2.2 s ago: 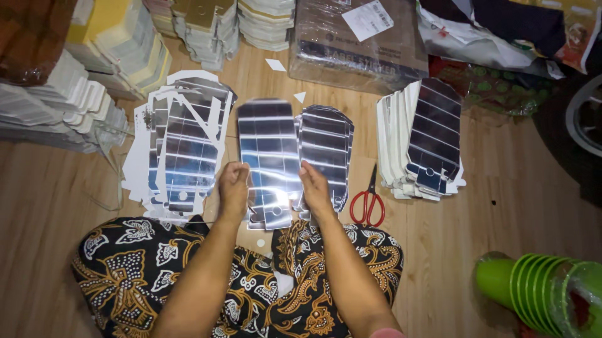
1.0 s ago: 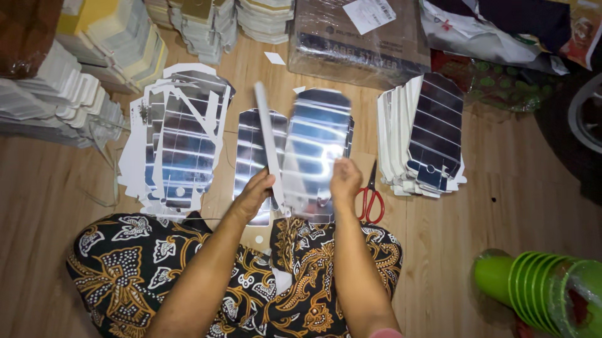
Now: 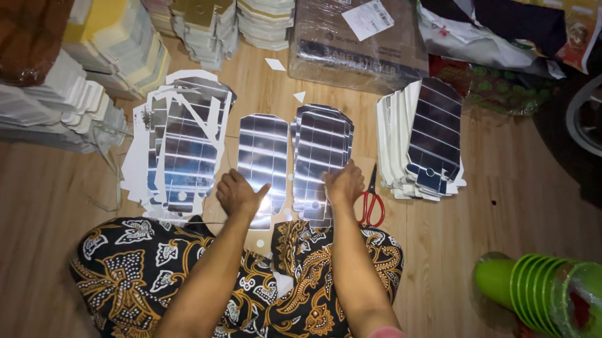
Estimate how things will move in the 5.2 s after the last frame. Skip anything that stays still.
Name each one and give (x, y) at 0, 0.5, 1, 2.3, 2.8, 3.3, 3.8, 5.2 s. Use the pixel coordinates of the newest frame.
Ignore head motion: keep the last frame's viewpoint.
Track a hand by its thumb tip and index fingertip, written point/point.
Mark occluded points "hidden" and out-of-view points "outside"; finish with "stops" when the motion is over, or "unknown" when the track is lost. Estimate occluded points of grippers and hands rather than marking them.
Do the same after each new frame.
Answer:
silver foil card cutout: (262, 169) (262, 163) (317, 152) (330, 158) (330, 158) (330, 158) (330, 158) hidden
silver foil card cutout: hidden hidden hidden (263, 165) (273, 162) (284, 162) (285, 161) (319, 173)
left hand: (269, 188)/(233, 171) (249, 174)/(240, 169) (260, 183)/(231, 173) (253, 179)/(238, 172) (257, 169)/(255, 172) (261, 170)/(264, 170) (260, 174)/(261, 169) (307, 193)/(289, 178)
right hand: (324, 173)/(344, 162) (287, 178)/(303, 159) (330, 163)/(338, 162) (322, 165)/(336, 159) (305, 167)/(317, 159) (303, 169)/(313, 159) (306, 169)/(312, 157) (327, 172)/(339, 176)

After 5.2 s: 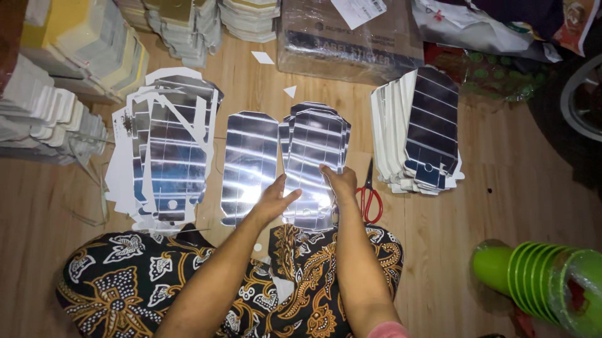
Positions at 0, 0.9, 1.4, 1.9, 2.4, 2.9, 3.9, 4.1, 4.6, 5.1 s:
stack of silver foil card cutouts: (314, 164) (323, 153) (324, 140) (331, 139) (337, 151) (331, 149) (334, 150) (333, 150) (330, 145) (321, 152)
left hand: (301, 191)/(282, 175) (296, 186)/(283, 175) (330, 151)/(322, 121) (315, 113)/(303, 86) (317, 115)/(311, 96) (315, 122)/(306, 100) (308, 111)/(293, 93) (308, 111)/(292, 92) (307, 113)/(293, 94) (311, 124)/(304, 103)
right hand: (321, 167)/(334, 171) (328, 167)/(342, 156) (323, 179)/(334, 155) (321, 189)/(336, 165) (327, 205)/(356, 207) (322, 200)/(334, 190) (370, 204)/(352, 190) (366, 204)/(353, 192) (327, 188)/(344, 178) (311, 191)/(321, 185)

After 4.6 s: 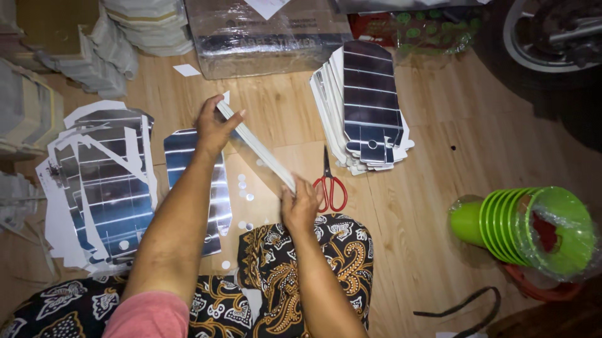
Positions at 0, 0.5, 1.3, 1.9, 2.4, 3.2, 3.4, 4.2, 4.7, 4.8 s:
stack of silver foil card cutouts: (258, 149) (250, 160) (252, 161) (258, 173) (258, 172) (256, 172) (257, 172) (250, 174) (240, 174) (239, 174)
left hand: (243, 115)/(224, 98) (249, 125)/(237, 105) (251, 127)/(240, 107) (248, 133)/(239, 107) (242, 135)/(235, 106) (242, 132)/(232, 108) (241, 133)/(231, 105) (246, 128)/(232, 106) (244, 129)/(236, 102) (241, 130)/(236, 101)
right hand: (280, 189)/(296, 174) (262, 198)/(272, 188) (249, 209)/(269, 181) (278, 189)/(278, 181) (279, 189)/(280, 180) (270, 197)/(269, 182) (278, 190)/(275, 182) (254, 203)/(260, 177) (242, 242)/(250, 190) (242, 244)/(249, 191)

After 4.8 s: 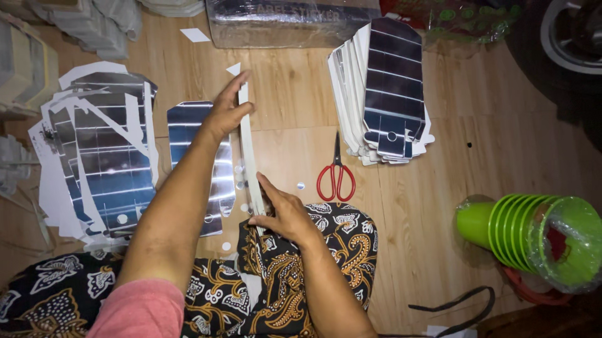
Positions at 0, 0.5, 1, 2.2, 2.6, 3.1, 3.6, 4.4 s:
stack of silver foil card cutouts: (249, 153) (257, 155) (268, 136) (213, 168) (194, 180) (197, 207) (202, 203) (198, 207)
left hand: (254, 107)/(250, 75) (263, 108)/(259, 93) (217, 123)/(200, 113) (213, 174)/(225, 173) (205, 184)/(214, 176) (188, 206)/(189, 168) (192, 203)/(198, 168) (183, 207)/(197, 168)
right hand: (250, 226)/(260, 172) (246, 212)/(271, 170) (270, 175)/(279, 156) (236, 220)/(234, 194) (205, 244)/(205, 216) (202, 246)/(198, 233) (207, 240)/(202, 219) (205, 249)/(197, 228)

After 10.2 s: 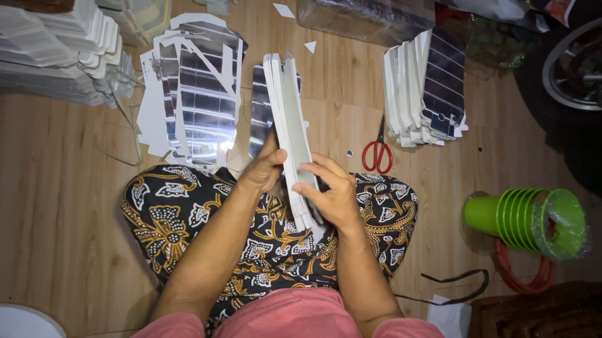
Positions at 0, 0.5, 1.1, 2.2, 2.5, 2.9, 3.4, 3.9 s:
stack of silver foil card cutouts: (292, 145) (291, 143) (294, 143) (297, 132) stops
left hand: (282, 154)/(290, 119) (283, 151)/(289, 117) (286, 150)/(286, 119) (291, 135)/(286, 111) (297, 140)/(288, 112) stops
right hand: (295, 188)/(304, 165) (297, 188)/(306, 165) (294, 190)/(308, 160) (300, 149)/(305, 136) (299, 150)/(304, 136) (298, 150)/(298, 136) (299, 152)/(299, 136) (295, 156)/(300, 140)

